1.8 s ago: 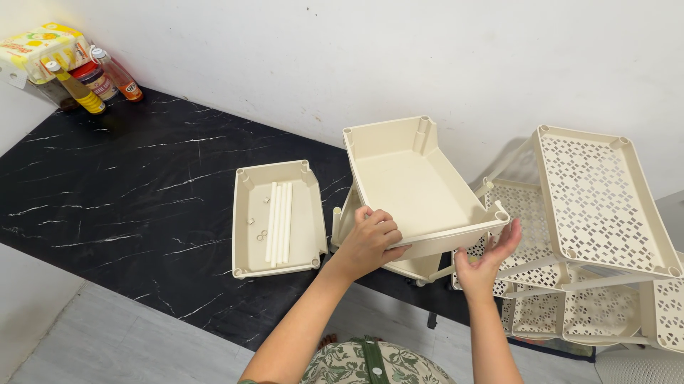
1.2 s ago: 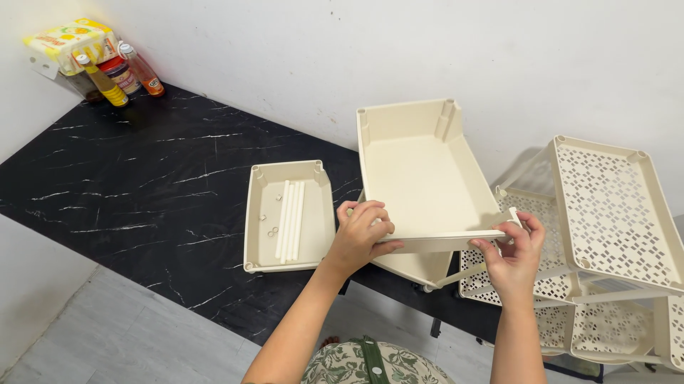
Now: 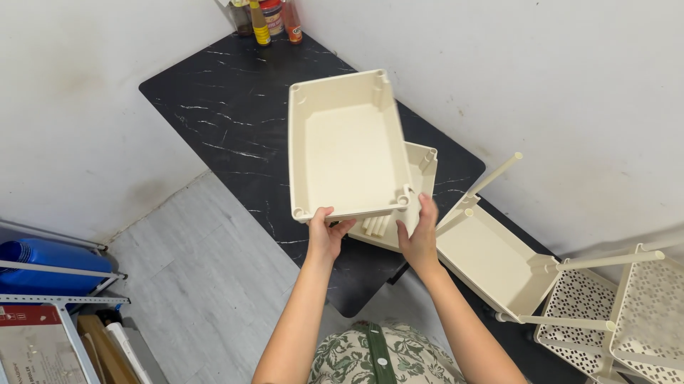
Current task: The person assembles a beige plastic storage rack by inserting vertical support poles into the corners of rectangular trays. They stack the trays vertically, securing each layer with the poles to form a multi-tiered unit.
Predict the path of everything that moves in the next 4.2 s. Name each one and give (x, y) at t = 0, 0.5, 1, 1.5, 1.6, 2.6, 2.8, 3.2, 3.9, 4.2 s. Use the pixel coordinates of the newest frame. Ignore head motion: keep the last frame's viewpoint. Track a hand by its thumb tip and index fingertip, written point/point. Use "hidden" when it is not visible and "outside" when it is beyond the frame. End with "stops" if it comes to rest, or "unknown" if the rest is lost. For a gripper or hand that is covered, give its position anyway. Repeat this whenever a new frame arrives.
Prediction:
empty deep beige tray: (348, 147) (319, 159) (308, 157) (304, 160) (301, 160) (345, 195) (349, 197) (358, 236) (377, 237) (370, 233)
beige tray holding poles and caps: (411, 197) (394, 190) (391, 180) (393, 175) (393, 172) (388, 157) (389, 169) (384, 179) stops
left hand: (329, 208)/(333, 199) (312, 210)/(307, 205) (310, 212)/(307, 207) (300, 218)/(296, 212) (296, 218)/(292, 211) (364, 229)/(353, 232) (363, 236)/(359, 230) (343, 218)/(355, 224) (351, 224)/(334, 223) (359, 222)/(331, 219)
right hand: (398, 222)/(415, 197) (402, 246)/(395, 234) (406, 230)/(417, 238) (415, 216)/(409, 213) (416, 215)/(411, 211) (425, 209)/(416, 209) (426, 219)/(417, 219) (421, 222)/(413, 222) (406, 233)/(424, 225) (404, 242)/(412, 236)

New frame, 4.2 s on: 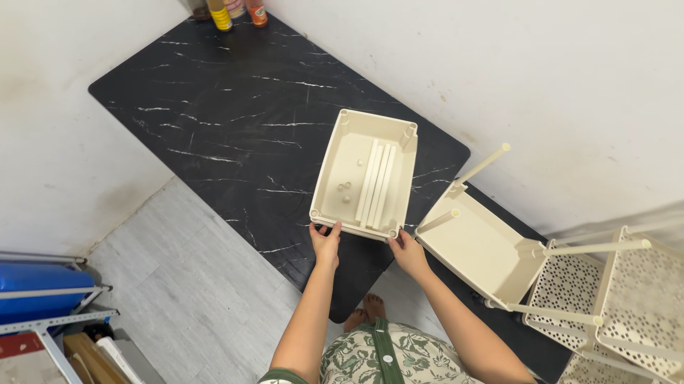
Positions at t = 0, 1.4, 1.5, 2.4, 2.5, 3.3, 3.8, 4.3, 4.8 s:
beige wheeled base tray: (481, 245) (499, 258) (503, 256) (508, 253) (508, 256) (509, 246) (507, 242) (491, 233) (493, 233)
beige support pole: (556, 314) (573, 329) (574, 326) (649, 313) (656, 313) (610, 315) (591, 319) (590, 317) (599, 318)
left hand: (341, 222)/(311, 220) (465, 230)/(460, 203) (464, 228)/(459, 200) (515, 324)/(505, 273) (526, 333)/(516, 276) (499, 292)/(491, 256) (474, 307)/(492, 281) (472, 302)/(490, 281) (474, 308)/(493, 281)
right hand: (389, 238)/(396, 230) (590, 320)/(590, 312) (589, 316)/(581, 307) (628, 264)/(614, 264) (637, 258)/(621, 256) (615, 291)/(603, 291) (586, 305)/(574, 308) (575, 297)/(573, 323) (581, 308)/(571, 307)

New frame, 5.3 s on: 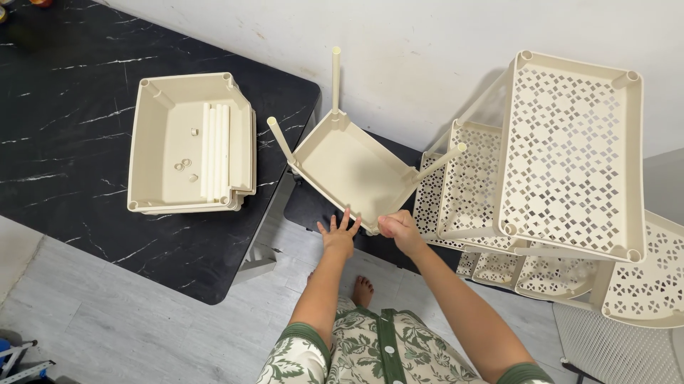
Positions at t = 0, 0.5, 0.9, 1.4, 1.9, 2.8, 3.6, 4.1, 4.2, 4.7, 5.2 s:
right hand: (384, 217)/(395, 233) (391, 210)/(384, 223) (379, 219)/(392, 232) (388, 209)/(381, 224) (380, 215)/(386, 223) (379, 222)/(384, 233) (382, 214)/(380, 227) (389, 216)/(386, 225) (389, 214)/(384, 227) (381, 210)/(380, 222) (375, 208)/(386, 227)

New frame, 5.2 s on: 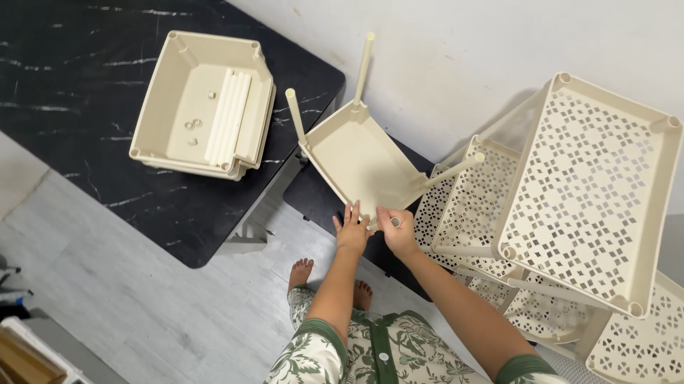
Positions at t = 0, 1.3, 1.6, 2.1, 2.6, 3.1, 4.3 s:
beige support pole: (389, 222) (369, 230) (355, 226) (355, 219) (352, 221) (352, 214) (349, 214)
left hand: (372, 234)/(368, 220) (363, 240)/(355, 221) (352, 232)/(338, 204) (348, 227)/(342, 205) stops
right hand: (378, 210)/(385, 231) (356, 228)/(365, 235) (346, 220)/(348, 222) (339, 203)/(347, 223) (346, 214)/(351, 209) (344, 194)/(347, 217) (337, 199)/(337, 216)

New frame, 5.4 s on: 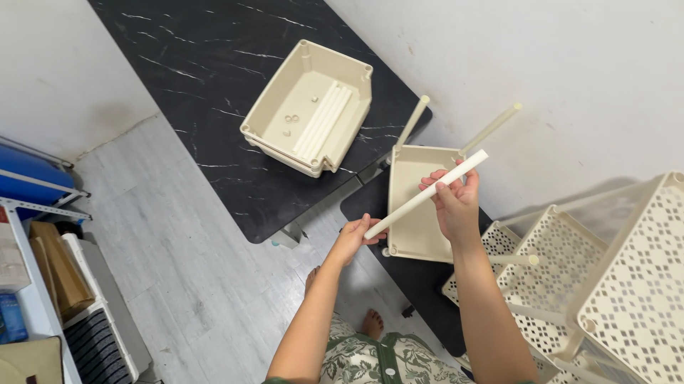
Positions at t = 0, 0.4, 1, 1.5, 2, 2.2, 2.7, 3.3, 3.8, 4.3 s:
beige wheeled base tray: (422, 205) (422, 205) (422, 205) (422, 205) (422, 205) (422, 205) (438, 207) (440, 214) (426, 202) (422, 192)
beige support pole: (425, 195) (358, 122) (347, 131) (342, 132) (337, 117) stops
beige support pole: (504, 259) (504, 259) (504, 259) (504, 259) (504, 259) (504, 259) (511, 267) (491, 281) (441, 263) (425, 248)
left hand: (367, 217)/(382, 223) (338, 183)/(345, 179) (324, 167)/(324, 162) (330, 167)/(330, 166) (359, 177)/(363, 173) (389, 209)/(393, 202) (401, 264)/(397, 243) (389, 257)/(388, 235) (387, 254)/(378, 224) (403, 268)/(389, 235)
right hand: (441, 183)/(459, 160) (347, 172)/(344, 160) (343, 158)/(345, 161) (345, 167)/(347, 158) (378, 175)/(374, 166) (431, 199)/(427, 187) (529, 266)/(527, 249) (510, 285)/(508, 263) (449, 263)/(458, 249) (434, 245)/(425, 244)

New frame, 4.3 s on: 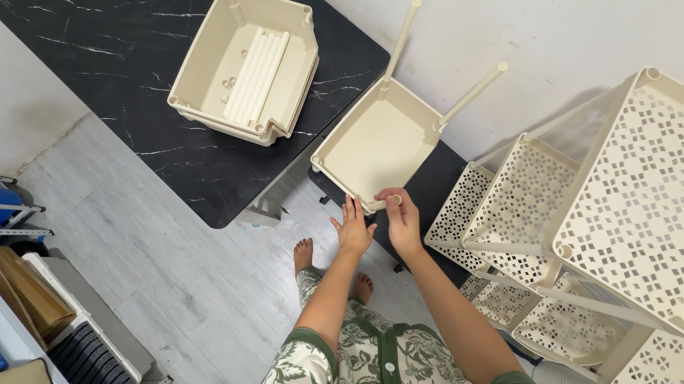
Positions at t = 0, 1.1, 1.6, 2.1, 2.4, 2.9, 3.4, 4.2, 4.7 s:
left hand: (374, 227)/(355, 197) (377, 215)/(367, 199) (378, 217)/(374, 206) stops
right hand: (391, 198)/(382, 199) (381, 191)/(389, 209) (388, 185)/(384, 207) (383, 192)/(392, 212) (378, 205)/(396, 213) (395, 184)/(388, 200) (385, 200)/(397, 215) (397, 180)/(392, 204) (377, 204)/(384, 215)

